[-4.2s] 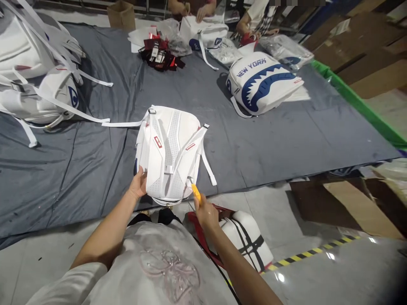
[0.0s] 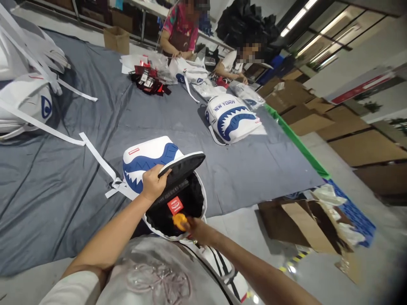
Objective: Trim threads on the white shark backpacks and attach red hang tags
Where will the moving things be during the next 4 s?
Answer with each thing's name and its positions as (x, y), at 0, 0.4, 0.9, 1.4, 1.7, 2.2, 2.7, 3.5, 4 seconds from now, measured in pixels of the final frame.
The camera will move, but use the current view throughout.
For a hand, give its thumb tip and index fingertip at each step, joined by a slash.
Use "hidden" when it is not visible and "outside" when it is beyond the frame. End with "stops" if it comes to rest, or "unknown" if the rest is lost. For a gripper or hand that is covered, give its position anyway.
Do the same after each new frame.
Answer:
white shark backpack: (164, 182) (170, 175) (177, 175) (177, 175) (178, 174) (178, 173) (178, 171) (173, 171) (172, 167)
orange air blow gun: hidden (173, 192) (172, 189) (175, 188) (178, 187) (212, 193) (186, 175) (209, 175) (187, 184)
left hand: (169, 168)/(166, 171) (169, 169)/(165, 170) (173, 167)/(167, 167) (172, 160)/(168, 159) (171, 157)/(167, 157) (171, 156)/(167, 156) (168, 154)/(163, 155) (158, 141)/(155, 142) (167, 169)/(175, 167)

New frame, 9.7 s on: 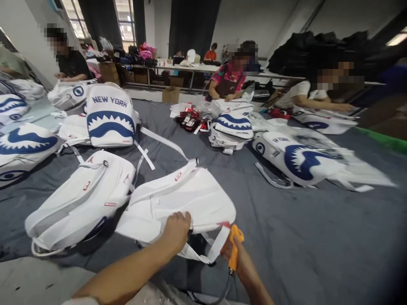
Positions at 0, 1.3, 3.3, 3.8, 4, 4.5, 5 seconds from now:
orange air blow gun: (235, 241) (217, 219) outside (197, 289) (223, 291) (223, 298) outside
white shark backpack: (178, 208) (195, 222) hidden (200, 220) (203, 217) (203, 216) (206, 219)
left hand: (182, 233)/(187, 217) (157, 215)/(167, 225) unknown
right hand: (242, 238)/(234, 238) (213, 229)/(215, 233) outside (200, 296)/(204, 297) (221, 301)/outside (223, 304)/outside outside

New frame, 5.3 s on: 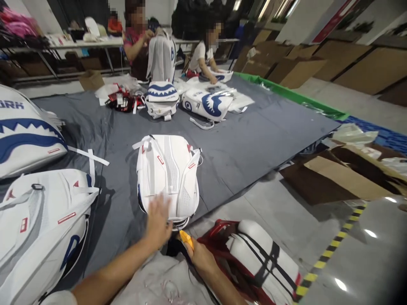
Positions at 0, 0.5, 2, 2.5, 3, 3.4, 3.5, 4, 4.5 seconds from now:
orange air blow gun: (186, 240) (205, 220) hidden (209, 183) (205, 202) (201, 218) (197, 213) (192, 193) (182, 197)
white shark backpack: (168, 180) (178, 157) (189, 182) (174, 184) (170, 183) (176, 180) (177, 178) (182, 175) (187, 173)
left hand: (171, 214)/(168, 197) (187, 162)/(171, 147) (198, 179)/(193, 181) (181, 171)/(177, 176) (174, 166)/(172, 172) (173, 165)/(170, 172) (175, 165)/(171, 172) (161, 157)/(158, 164) (176, 156)/(169, 163)
right hand: (190, 242)/(190, 242) (202, 225)/(198, 219) unknown

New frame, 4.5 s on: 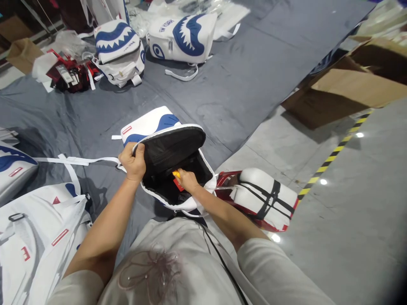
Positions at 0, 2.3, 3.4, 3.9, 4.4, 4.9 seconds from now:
orange air blow gun: (177, 175) (185, 163) (175, 160) (180, 164) (152, 179) (148, 193)
white shark backpack: (165, 158) (141, 157) (161, 158) (160, 154) (155, 160) (146, 157)
left hand: (142, 144)/(141, 153) (151, 169)/(147, 161) (173, 223)/(178, 218) (168, 197)/(170, 200) (114, 141)/(115, 150) (88, 122)/(86, 139)
right hand: (175, 176)/(177, 173) (183, 168)/(189, 163) (182, 164)/(190, 157) (186, 167)/(193, 164) (155, 185)/(159, 180) (160, 195)/(157, 192)

